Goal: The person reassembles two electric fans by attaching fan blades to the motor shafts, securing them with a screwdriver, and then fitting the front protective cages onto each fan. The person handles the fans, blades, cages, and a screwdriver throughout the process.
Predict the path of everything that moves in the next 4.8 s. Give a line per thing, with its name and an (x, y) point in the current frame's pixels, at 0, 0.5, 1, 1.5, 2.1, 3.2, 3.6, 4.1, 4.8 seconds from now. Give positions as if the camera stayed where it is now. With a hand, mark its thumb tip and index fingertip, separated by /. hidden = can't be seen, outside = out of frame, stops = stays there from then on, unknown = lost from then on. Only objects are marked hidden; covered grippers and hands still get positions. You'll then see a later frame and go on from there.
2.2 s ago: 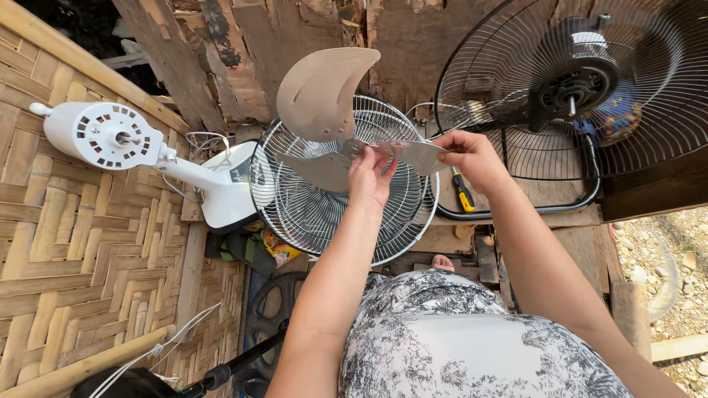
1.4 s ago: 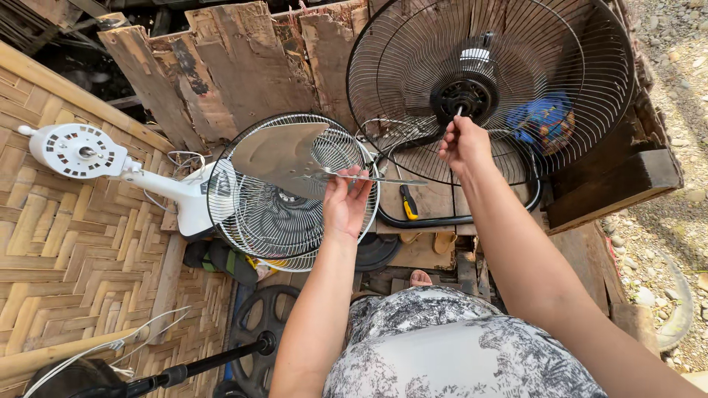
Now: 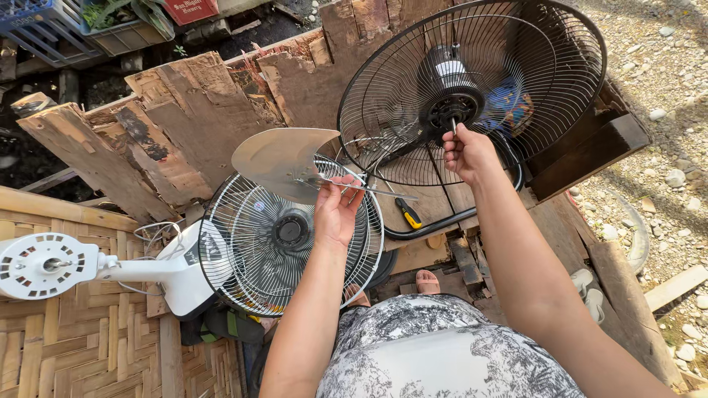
three-bladed metal fan propeller: (320, 179) (349, 167) (384, 168) (399, 165) (401, 167) (449, 150) (449, 160) (450, 175) (462, 167)
left hand: (333, 182)/(339, 181) (363, 175)/(367, 172) (397, 174)/(402, 172) (410, 170)/(414, 169) (413, 172)/(418, 171) (449, 160)/(450, 164) (453, 168)/(459, 162) (438, 174)/(444, 166) (457, 173)/(453, 172)
right hand: (461, 124)/(448, 138) (459, 128)/(449, 132) (472, 130)/(464, 130) (465, 130)/(459, 131) (466, 133)/(460, 134) (473, 163)/(468, 146) (477, 168)/(470, 161) (483, 164)/(471, 159) (519, 183)/(504, 165)

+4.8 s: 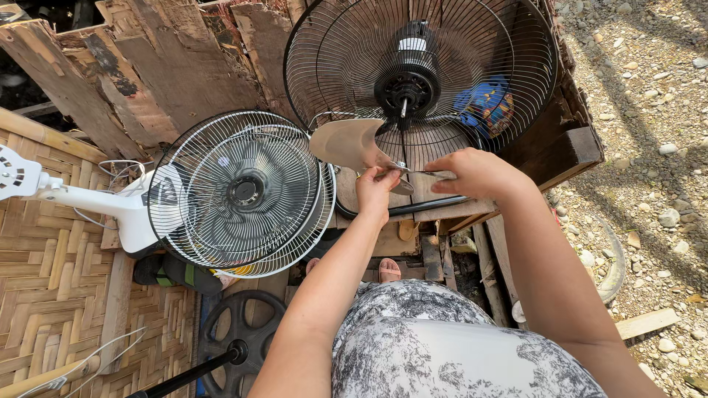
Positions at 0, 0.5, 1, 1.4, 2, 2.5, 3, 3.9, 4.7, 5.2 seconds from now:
three-bladed metal fan propeller: (395, 167) (394, 145) (394, 132) (392, 128) (387, 130) (386, 128) (391, 129) (390, 126) stops
left hand: (396, 171)/(393, 169) (395, 151)/(393, 142) (395, 139)/(393, 128) (396, 136)/(396, 130) (396, 139)/(396, 134) (397, 139)/(397, 138) (399, 138)/(399, 127) stops
right hand: (435, 192)/(430, 171) (432, 150)/(432, 145) (431, 135)/(431, 130) (424, 128)/(426, 122) (413, 120)/(419, 116) (410, 116)/(415, 111) (418, 123)/(428, 117) (422, 122)/(428, 117) (421, 115)/(433, 114) (419, 110)/(429, 109)

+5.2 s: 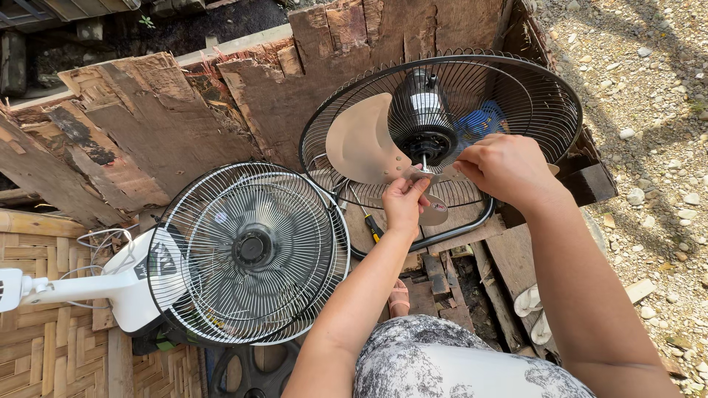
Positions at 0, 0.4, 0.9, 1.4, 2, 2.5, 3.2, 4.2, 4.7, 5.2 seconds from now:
three-bladed metal fan propeller: (419, 172) (421, 173) (425, 169) (433, 176) (376, 211) (296, 255) (275, 253) (361, 258) (409, 234) (443, 203)
yellow and black screwdriver: (372, 224) (372, 224) (372, 224) (372, 224) (391, 226) (405, 227) (409, 277) (553, 360) (601, 293) (622, 217)
left hand: (427, 179)/(423, 170) (430, 178)/(427, 180) (433, 176)/(426, 161) (438, 182)/(438, 171) (376, 215)/(377, 205) (283, 266)/(296, 258) (261, 259)/(276, 252) (360, 265)/(363, 248) (409, 238)/(410, 225) (445, 206)/(444, 191)
right hand: (458, 166)/(468, 163) (460, 168)/(466, 159) (458, 166)/(468, 153) (446, 238)/(447, 233) (410, 254)/(414, 239) (412, 244)/(406, 241) (436, 266)/(440, 246) (604, 304)/(625, 284) (553, 277)/(569, 234) (567, 213)/(589, 199)

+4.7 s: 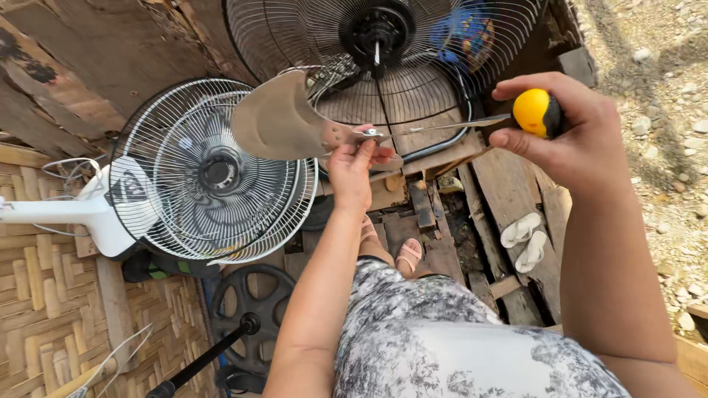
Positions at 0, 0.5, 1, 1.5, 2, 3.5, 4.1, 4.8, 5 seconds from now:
three-bladed metal fan propeller: (371, 136) (406, 106) (404, 98) (403, 96) (408, 97) (395, 95) (384, 97) stops
yellow and black screwdriver: (523, 114) (556, 69) outside outside outside outside outside outside outside
left hand: (370, 139)/(372, 128) (407, 107)/(407, 93) (404, 101)/(406, 91) (409, 99)/(407, 86) (411, 99)/(411, 87) (399, 101)/(399, 98) (389, 103)/(387, 99) stops
right hand: (495, 137)/(512, 91) (518, 85)/(541, 68) outside outside outside outside outside outside outside

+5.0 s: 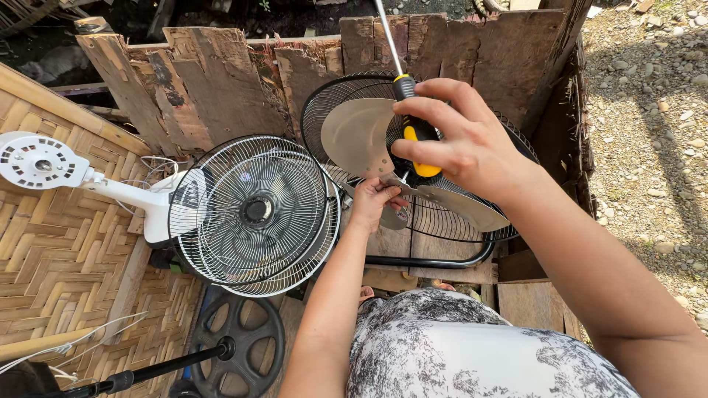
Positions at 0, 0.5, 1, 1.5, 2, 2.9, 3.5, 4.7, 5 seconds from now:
yellow and black screwdriver: (409, 105) (492, 70) (462, 93) (438, 106) (432, 114) (429, 122) stops
right hand: (423, 156)/(401, 146) (525, 86)/(541, 38) (460, 91)/(475, 51) (430, 121)/(442, 77) (426, 133)/(432, 84) (425, 151)/(421, 98) (429, 146)/(427, 94) stops

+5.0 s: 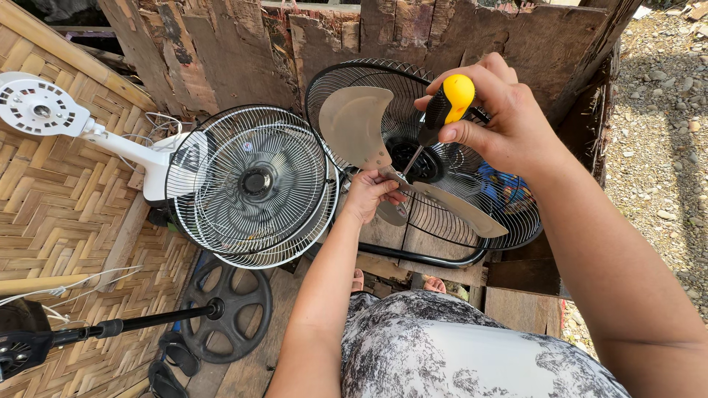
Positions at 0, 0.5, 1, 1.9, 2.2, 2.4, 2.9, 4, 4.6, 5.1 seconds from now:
three-bladed metal fan propeller: (396, 177) (397, 175) (397, 172) (398, 169) (398, 169) (399, 167) (406, 166) (410, 157) (408, 156) (403, 152)
yellow and black screwdriver: (438, 114) (430, 126) (421, 132) (455, 102) (456, 103) (459, 105) (468, 112) (466, 92) (457, 87) (455, 85)
left hand: (396, 182)/(398, 180) (396, 181)/(398, 179) (396, 177)/(399, 174) (396, 173)/(399, 170) (396, 172)/(399, 169) (398, 170)/(401, 168) (404, 170)/(407, 168) (412, 155)/(414, 149) (418, 154)/(416, 153) (412, 151)/(412, 150)
right hand: (435, 141)/(435, 88) (435, 153)/(426, 105) (423, 159)/(418, 102) (432, 122)/(464, 54) (452, 102)/(473, 51) (447, 90)/(481, 53) (465, 91)/(505, 56) (469, 38)/(470, 22) (456, 30)/(447, 17) (451, 43)/(446, 4)

